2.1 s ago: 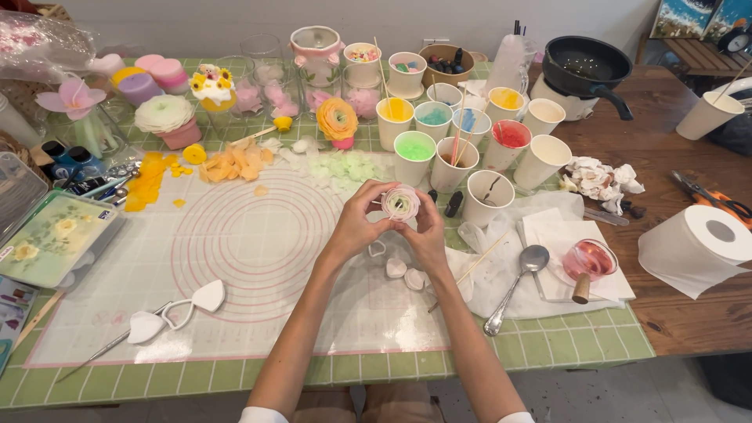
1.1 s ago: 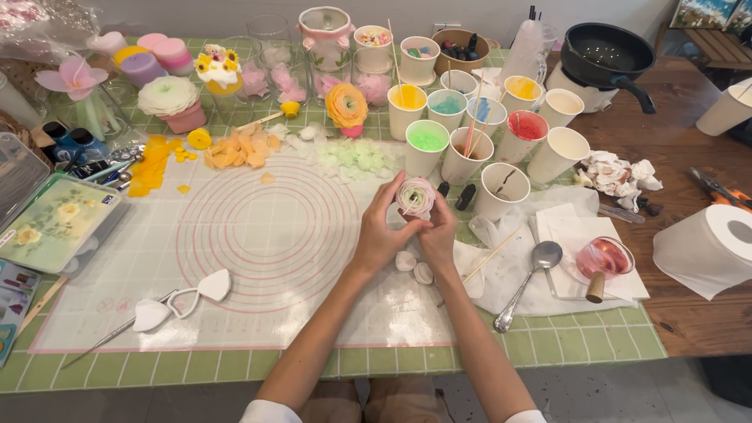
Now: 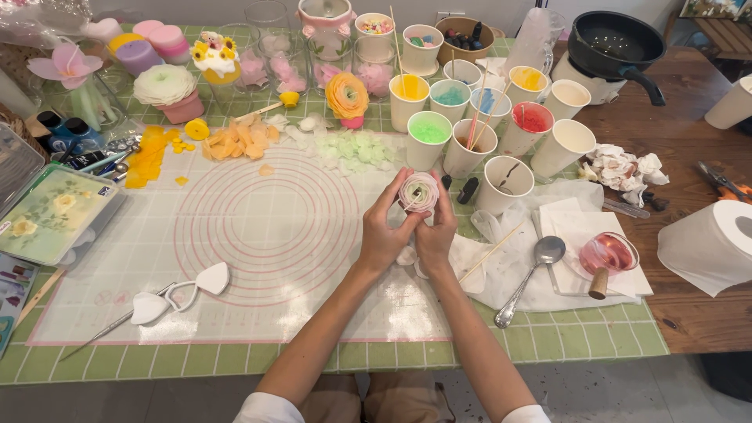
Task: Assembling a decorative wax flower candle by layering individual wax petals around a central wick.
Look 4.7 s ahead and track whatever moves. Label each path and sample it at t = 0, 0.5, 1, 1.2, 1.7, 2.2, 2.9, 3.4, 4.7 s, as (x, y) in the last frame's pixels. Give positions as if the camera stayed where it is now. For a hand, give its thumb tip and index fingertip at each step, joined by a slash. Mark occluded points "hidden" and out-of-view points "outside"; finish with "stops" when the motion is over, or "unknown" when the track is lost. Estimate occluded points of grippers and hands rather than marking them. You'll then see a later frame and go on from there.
pale pink wax flower on a green-handled holder: (418, 193) (424, 194) (417, 189) (397, 182) (397, 184) (395, 185) (386, 178) (368, 168) (384, 190)
left hand: (425, 214)/(403, 167) (421, 209)/(410, 173) (422, 213)/(403, 170) (403, 201)/(388, 166) (401, 204)/(395, 170) (399, 203)/(394, 172) (392, 197)/(384, 164) (376, 183)/(360, 147) (396, 198)/(372, 169)
right hand: (413, 210)/(427, 178) (416, 204)/(434, 182) (412, 205)/(425, 181) (399, 206)/(414, 175) (416, 194)/(414, 183) (415, 195)/(412, 183) (406, 189)/(407, 173) (454, 183)/(436, 180) (461, 228)/(458, 201)

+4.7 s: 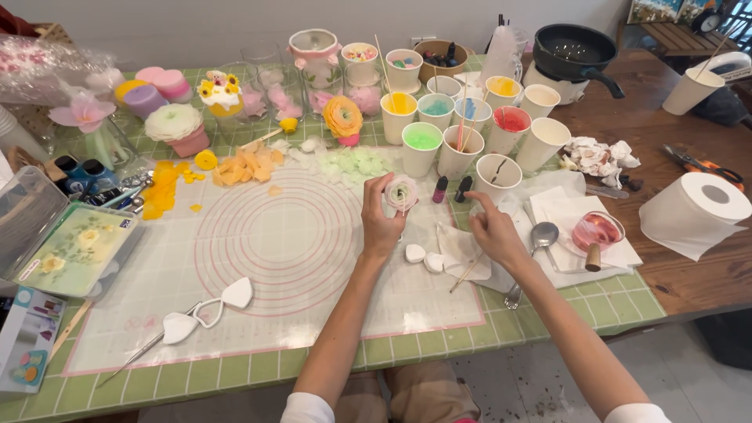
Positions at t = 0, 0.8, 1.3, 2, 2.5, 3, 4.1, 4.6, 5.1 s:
pale pink wax flower on a green-handled holder: (402, 193) (385, 186) (386, 186) (389, 187) (392, 188) (401, 192) (420, 203) (410, 212) (405, 207)
left hand: (413, 200)/(390, 174) (411, 193)/(380, 170) (410, 192)/(379, 168) (411, 195)/(382, 170) (412, 198)/(386, 171) (419, 203)/(396, 173) (409, 208)/(409, 186) (399, 199)/(404, 192) (391, 194)/(396, 194)
right hand: (474, 223)/(469, 198) (470, 227)/(471, 222) (459, 248)/(468, 230) (469, 245)/(474, 241) (473, 245)/(481, 242) (496, 222)/(472, 202) (439, 197)/(420, 196) (432, 195)/(410, 196) (431, 197)/(404, 202)

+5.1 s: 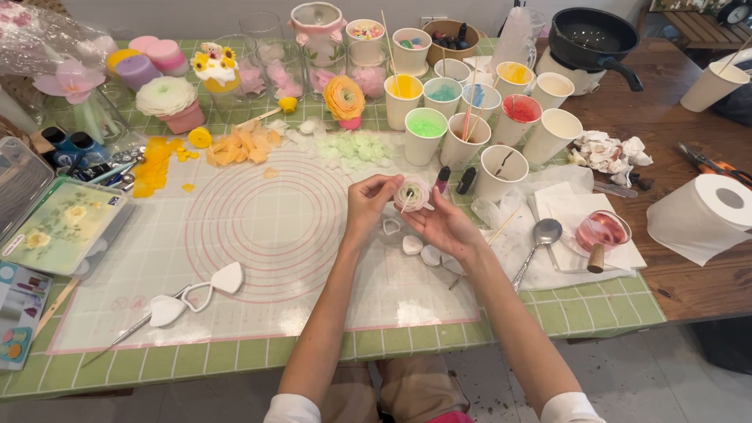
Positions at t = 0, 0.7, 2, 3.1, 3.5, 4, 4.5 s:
pale pink wax flower on a green-handled holder: (411, 194) (419, 191) (408, 164) (394, 191) (389, 200) stops
left hand: (397, 180)/(402, 180) (399, 177)/(410, 176) (394, 174)/(413, 147) (403, 182)/(420, 157) (527, 223)/(541, 200) (543, 236)/(555, 207) (480, 176)/(479, 173)
right hand: (438, 185)/(410, 188) (437, 194)/(419, 186) (472, 195)/(460, 179) (476, 209)/(466, 215) (538, 190)/(491, 180) (548, 208)/(504, 192) (622, 237)/(613, 236)

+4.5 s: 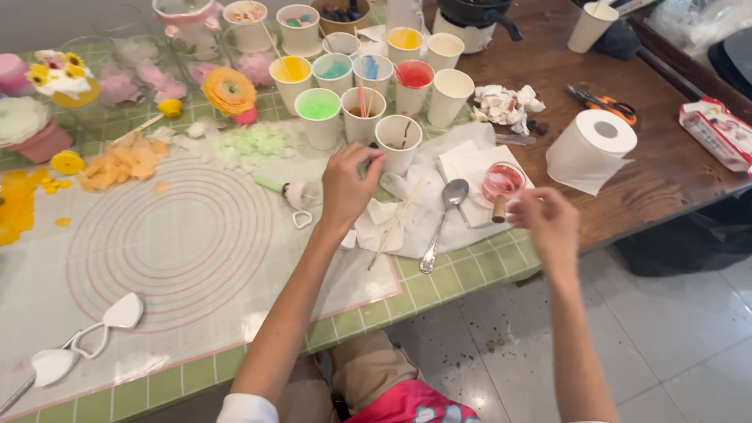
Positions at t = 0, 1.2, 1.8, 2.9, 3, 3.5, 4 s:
metal spoon: (444, 216) (444, 216) (444, 216) (398, 226) (394, 227) (416, 216) (431, 211)
small glass pouring cup with wooden handle and pink wax: (503, 183) (519, 167) (332, 187) (303, 163) (332, 150) (486, 156) (501, 163)
left hand: (380, 160)/(379, 156) (397, 237)/(397, 232) (396, 259)/(395, 259) (412, 230)/(410, 233) (402, 227)/(400, 226) (401, 230)/(400, 224) (406, 231)/(408, 223)
right hand: (526, 195)/(520, 195) (541, 194)/(520, 197) (396, 203)/(375, 210) (370, 179)/(348, 188) (394, 170)/(371, 178) (511, 177)/(491, 180) (516, 181)/(496, 186)

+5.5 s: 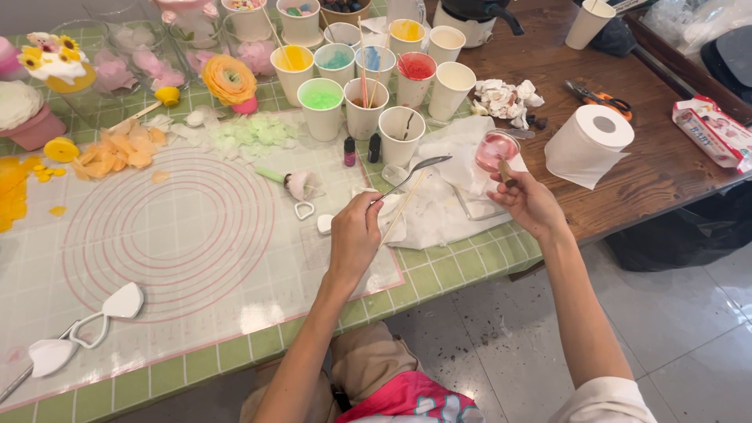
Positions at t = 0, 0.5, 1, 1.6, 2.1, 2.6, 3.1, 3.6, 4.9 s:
metal spoon: (409, 176) (408, 181) (403, 183) (377, 193) (276, 180) (278, 186) (254, 192) (225, 197) (55, 265)
small glass pouring cup with wooden handle and pink wax: (497, 152) (500, 165) (499, 164) (499, 164) (499, 164) (499, 164) (480, 169) (469, 151) (121, 198)
left hand: (378, 202)/(378, 196) (379, 204)/(381, 200) (374, 207)/(376, 205) (347, 214)/(350, 212) (250, 213)/(259, 211) (249, 219)/(258, 217) (229, 225)/(240, 222) (203, 235)/(216, 230) (77, 310)/(89, 301)
right hand: (514, 172)/(496, 177) (515, 190)/(498, 198) (434, 186)/(449, 145) (442, 163)/(441, 161) (466, 157)/(485, 124) (515, 184)/(506, 201) (511, 185)/(500, 191) (523, 160)/(512, 167) (233, 199)/(229, 208)

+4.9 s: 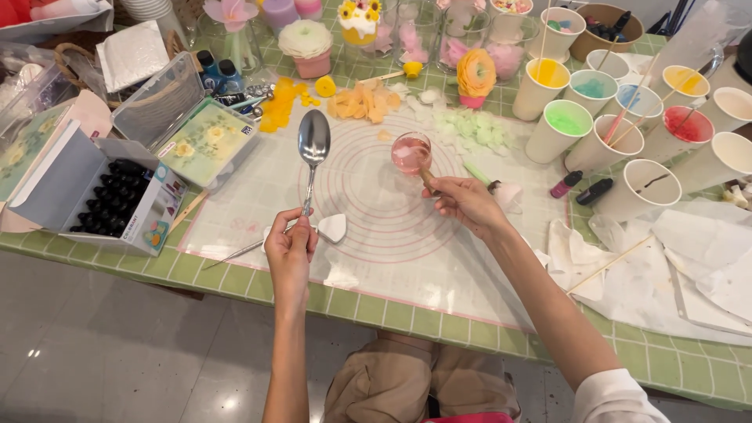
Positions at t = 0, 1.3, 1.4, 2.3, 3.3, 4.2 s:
metal spoon: (311, 177) (356, 165) (357, 166) (364, 165) (367, 169) (344, 180)
small glass pouring cup with wooden handle and pink wax: (411, 153) (412, 156) (412, 155) (411, 156) (672, 202) (718, 254)
left hand: (304, 217)/(311, 214) (320, 187)/(336, 169) (323, 185)/(339, 169) (329, 187)/(344, 171) (336, 192)/(340, 191) (316, 197)/(319, 202)
right hand: (435, 181)/(426, 187) (437, 181)/(430, 185) (438, 182)/(430, 185) (440, 179)/(430, 183) (715, 247)/(677, 244) outside

